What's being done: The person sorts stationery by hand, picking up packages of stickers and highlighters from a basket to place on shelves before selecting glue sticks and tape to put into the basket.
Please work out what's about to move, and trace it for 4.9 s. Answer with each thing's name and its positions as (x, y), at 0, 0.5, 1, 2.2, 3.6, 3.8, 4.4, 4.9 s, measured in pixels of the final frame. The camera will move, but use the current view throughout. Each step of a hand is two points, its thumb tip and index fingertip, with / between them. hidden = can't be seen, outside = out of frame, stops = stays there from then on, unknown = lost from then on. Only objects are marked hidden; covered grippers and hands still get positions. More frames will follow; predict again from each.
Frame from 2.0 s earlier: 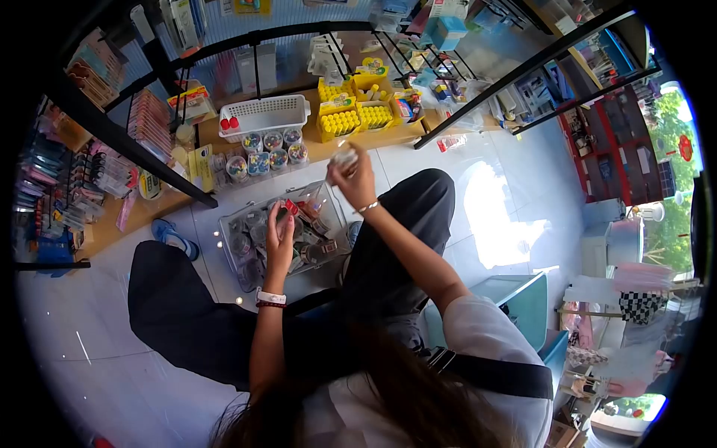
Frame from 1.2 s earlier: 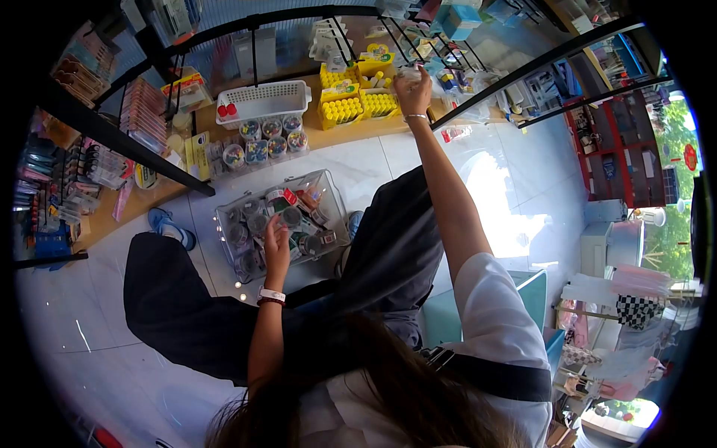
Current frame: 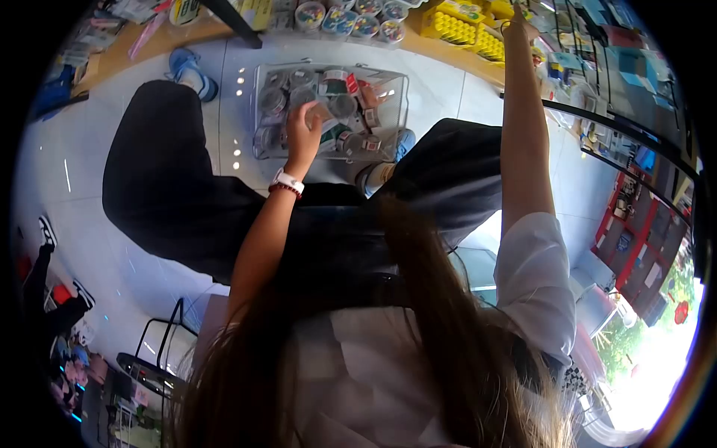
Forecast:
blue and yellow blister pack: hidden (374, 114) (388, 88) (456, 93) (587, 74) (571, 72) hidden hidden
left hand: (321, 107)/(317, 96) (294, 117)/(290, 106) (307, 120)/(304, 109) (374, 125)/(375, 117) (337, 135)/(338, 132) (331, 130)/(332, 126) (323, 122)/(306, 112) (321, 122)/(312, 119)
right hand: (521, 11)/(532, 26) (382, 104)/(395, 100) (397, 73)/(400, 70) (475, 96)/(470, 98) (585, 81)/(593, 73) (568, 74)/(576, 71) (458, 95)/(447, 86) (331, 110)/(336, 111)

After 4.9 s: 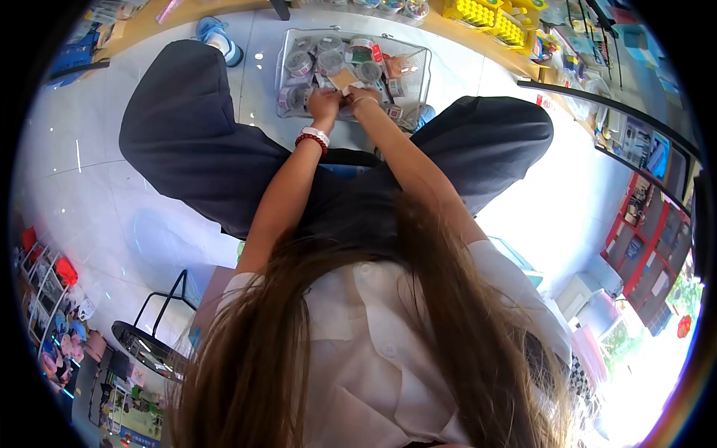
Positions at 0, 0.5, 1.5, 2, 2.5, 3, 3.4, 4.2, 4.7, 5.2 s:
orange sticker packet: (344, 80) (361, 94) (371, 82) (375, 81) (502, 65) hidden hidden hidden hidden hidden
green sticker packet: (350, 98) (350, 98) (348, 76) (350, 74) (355, 83) (348, 93) (351, 92) (355, 93) (354, 94) (357, 86)
left hand: (341, 90)/(332, 89) (332, 94)/(328, 90) (347, 86)/(343, 81) (349, 86)/(349, 83) (350, 86)/(349, 83) (344, 95)/(342, 89) (349, 98)/(348, 92) (354, 98)/(353, 89) (355, 99)/(353, 90) (358, 97)/(355, 96)
right hand: (351, 82)/(355, 83) (365, 103)/(366, 104) (365, 93)/(367, 95) (368, 90)/(370, 92) (493, 83)/(487, 86) (667, 108)/(663, 103) (671, 104)/(664, 97) (673, 105)/(669, 100) (670, 99)/(666, 94) unknown

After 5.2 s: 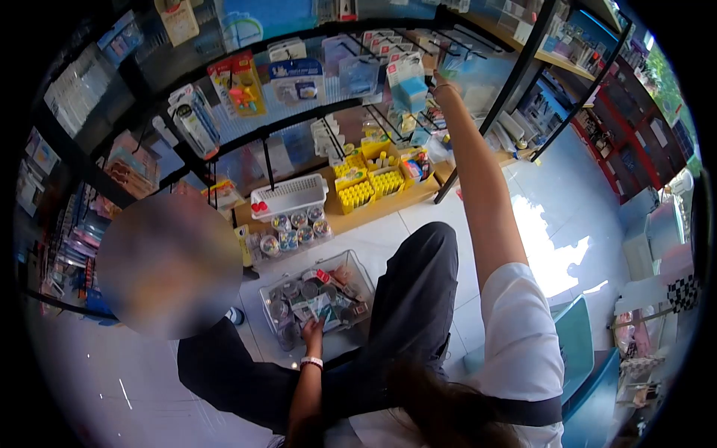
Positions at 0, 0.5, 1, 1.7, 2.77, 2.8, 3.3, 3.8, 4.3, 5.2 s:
green sticker packet: (316, 309) (337, 265) (469, 113) (453, 71) hidden hidden hidden hidden hidden hidden
green sticker packet: hidden hidden hidden (319, 321) (319, 321) (319, 321) (319, 321) (311, 314) (320, 291) (466, 74)
left hand: (323, 315)/(322, 315) (333, 272)/(330, 276) (329, 290)/(326, 282) (311, 321)/(297, 307) (297, 318)/(285, 313) (296, 317)/(284, 312) (286, 326)/(276, 327) (316, 321)/(302, 317) (317, 305)/(313, 305) (322, 313)/(318, 309)
right hand: (433, 68)/(443, 80) (356, 276)/(358, 267) (473, 127)/(473, 128) (459, 78)/(457, 80) (384, 271)/(383, 264) (384, 271)/(382, 265) (344, 299)/(342, 295) (317, 321)/(326, 308) (327, 304)/(334, 294) (470, 82)/(468, 82)

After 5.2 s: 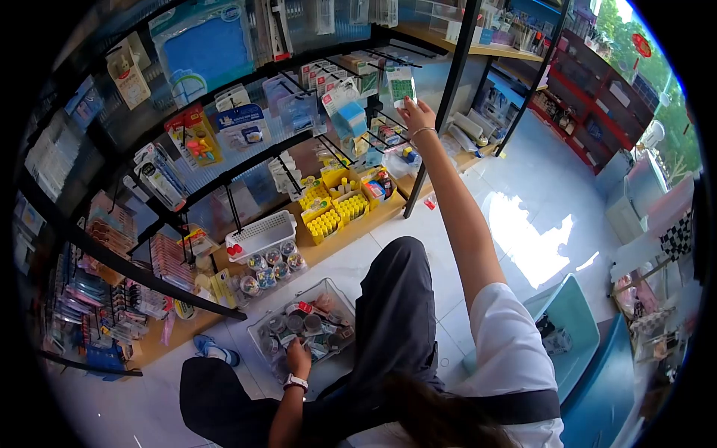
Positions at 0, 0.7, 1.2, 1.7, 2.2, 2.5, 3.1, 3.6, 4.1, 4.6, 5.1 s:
green sticker packet: (401, 87) (395, 89) (394, 87) (379, 83) hidden hidden hidden hidden hidden hidden hidden
green sticker packet: hidden (309, 354) (309, 354) (309, 354) (301, 361) (278, 333) (392, 134) (399, 88) (399, 91) (405, 90) (397, 86)
left hand: (308, 342)/(304, 338) (295, 361)/(289, 356) (297, 362)/(291, 356) (302, 359)/(290, 354) (291, 359)/(288, 360) (269, 347)/(272, 343) (311, 334)/(307, 331) (303, 358)/(299, 348) (299, 356)/(289, 346) (299, 352)/(301, 357) (302, 352)/(303, 353)
right hand: (406, 94)/(406, 95) (402, 98)/(399, 98) (407, 92)/(406, 93) (374, 94)/(380, 94) (355, 281)/(353, 274) (305, 358)/(306, 346) (386, 149)/(386, 141) (400, 91)/(404, 84) (406, 94)/(409, 84) (408, 88)/(411, 78) (403, 91)/(405, 81)

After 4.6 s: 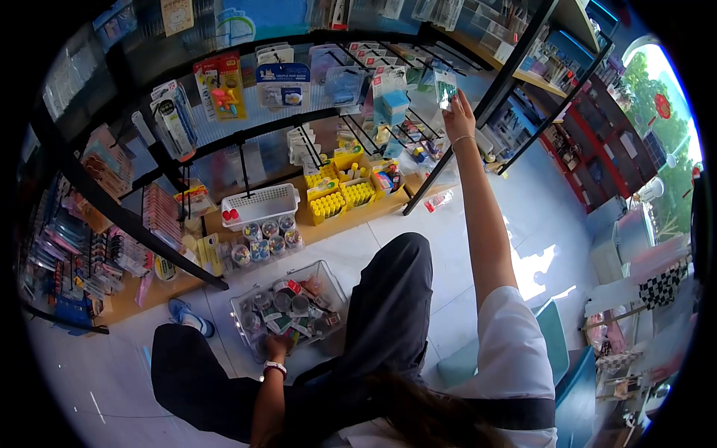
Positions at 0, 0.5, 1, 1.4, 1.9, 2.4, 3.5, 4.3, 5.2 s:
green sticker packet: (446, 90) (438, 84) (414, 76) hidden hidden hidden hidden hidden hidden
green sticker packet: (273, 323) (273, 323) (273, 323) (273, 323) (276, 324) (284, 313) (436, 82) hidden hidden
green sticker packet: (301, 325) (301, 325) (301, 325) (301, 325) (301, 325) (301, 325) (301, 325) (284, 326) (316, 271)
left hand: (280, 331)/(282, 336) (284, 331)/(285, 332) (285, 326)/(284, 330) (275, 324)/(280, 333) (276, 323)/(278, 329) (289, 332)/(283, 327) (290, 336)/(280, 326) (287, 332)/(265, 319) (308, 291)/(306, 283)
right hand: (452, 89)/(455, 81) (445, 90)/(448, 82) (417, 68)/(423, 68) (428, 133)/(441, 128) (304, 340)/(300, 334) (287, 321)/(286, 318) (441, 88)/(440, 88) (428, 72)/(425, 76) (317, 286)/(313, 284)

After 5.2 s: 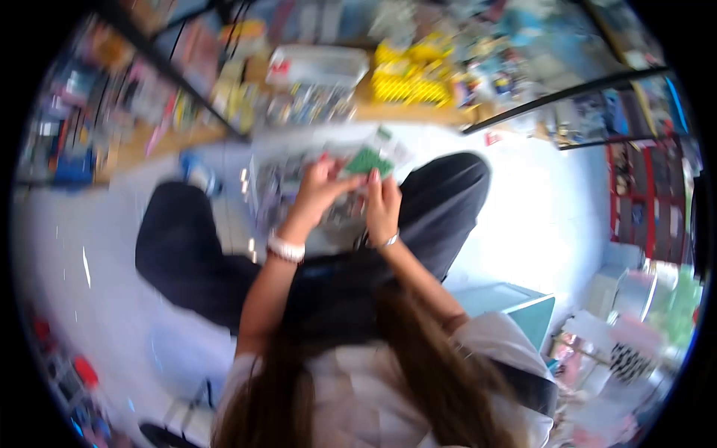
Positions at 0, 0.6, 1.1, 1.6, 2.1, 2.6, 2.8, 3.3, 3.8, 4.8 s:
green sticker packet: (374, 156) (578, 67) (581, 47) (580, 46) (567, 37) hidden hidden hidden hidden hidden
blue pack of pastel highlighters: hidden hidden hidden hidden hidden hidden (301, 198) (300, 195) (298, 212) hidden
left hand: (360, 175)/(360, 165) (573, 81)/(576, 58) (592, 75)/(588, 58) (595, 79)/(587, 60) (586, 83)/(581, 59) (314, 199)/(313, 190) (278, 200)/(275, 193) (304, 194)/(303, 200) (301, 211)/(302, 218) unknown
right hand: (371, 173)/(366, 169) (582, 86)/(576, 80) (587, 63)/(587, 62) (585, 62)/(584, 58) (581, 54)/(580, 50) (518, 67)/(519, 65) (486, 118)/(484, 118) (437, 183)/(434, 178) (357, 200)/(359, 202) unknown

